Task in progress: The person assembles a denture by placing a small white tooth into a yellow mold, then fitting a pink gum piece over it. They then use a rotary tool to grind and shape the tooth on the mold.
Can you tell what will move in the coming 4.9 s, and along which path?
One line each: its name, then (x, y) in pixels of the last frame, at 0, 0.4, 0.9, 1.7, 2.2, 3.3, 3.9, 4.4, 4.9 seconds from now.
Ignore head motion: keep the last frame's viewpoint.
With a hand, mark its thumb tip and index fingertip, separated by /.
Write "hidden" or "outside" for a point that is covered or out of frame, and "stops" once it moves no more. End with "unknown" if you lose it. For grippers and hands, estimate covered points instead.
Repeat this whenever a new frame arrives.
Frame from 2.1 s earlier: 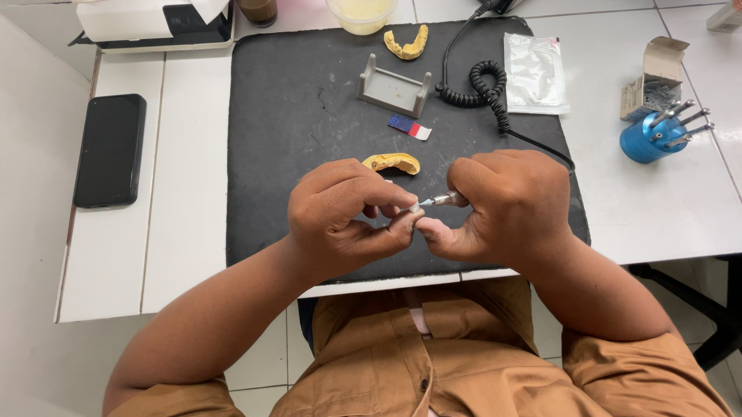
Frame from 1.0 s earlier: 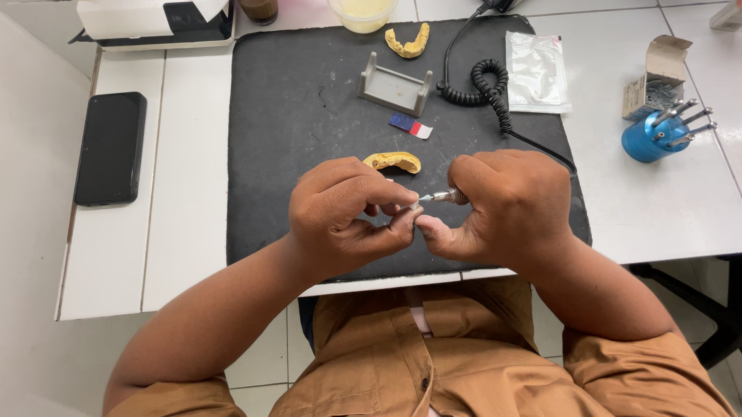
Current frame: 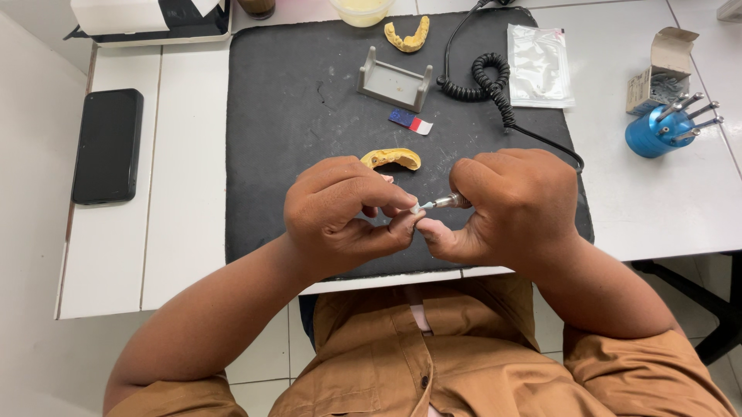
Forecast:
small white tooth: (415, 210) (414, 207) (414, 206) (413, 205) (413, 207) (404, 183) (372, 116) (305, 68) (308, 66)
rotary handpiece with coiled cord: (460, 200) (459, 198) (458, 200) (458, 197) (456, 198) (467, 191) (489, 141) outside (383, 53)
left hand: (417, 206)/(405, 201) (415, 203)/(406, 200) (415, 202)/(407, 198) (414, 201)/(406, 198) (414, 203)/(406, 200) (408, 200)/(398, 185) (369, 132)/(378, 119) (306, 76)/(317, 72) (308, 73)/(321, 72)
right hand: (410, 218)/(474, 204) (410, 216)/(474, 203) (410, 215)/(475, 204) (408, 216)/(471, 201) (409, 216)/(470, 202) (427, 205)/(464, 187) (492, 153)/(490, 153) (416, 30)/outside (367, 79)/(377, 34)

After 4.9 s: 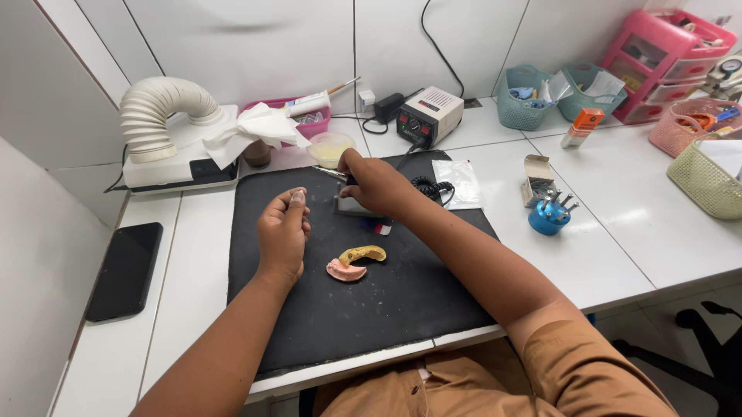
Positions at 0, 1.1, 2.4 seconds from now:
small white tooth: (300, 190) (315, 201) (325, 207)
rotary handpiece with coiled cord: (351, 180) (363, 193) (363, 193)
left hand: (301, 194)/(309, 194) (321, 203)/(317, 202) (330, 211)/(324, 209)
right hand: (342, 196)/(346, 169) (387, 157)/(387, 147) (417, 117)/(405, 91)

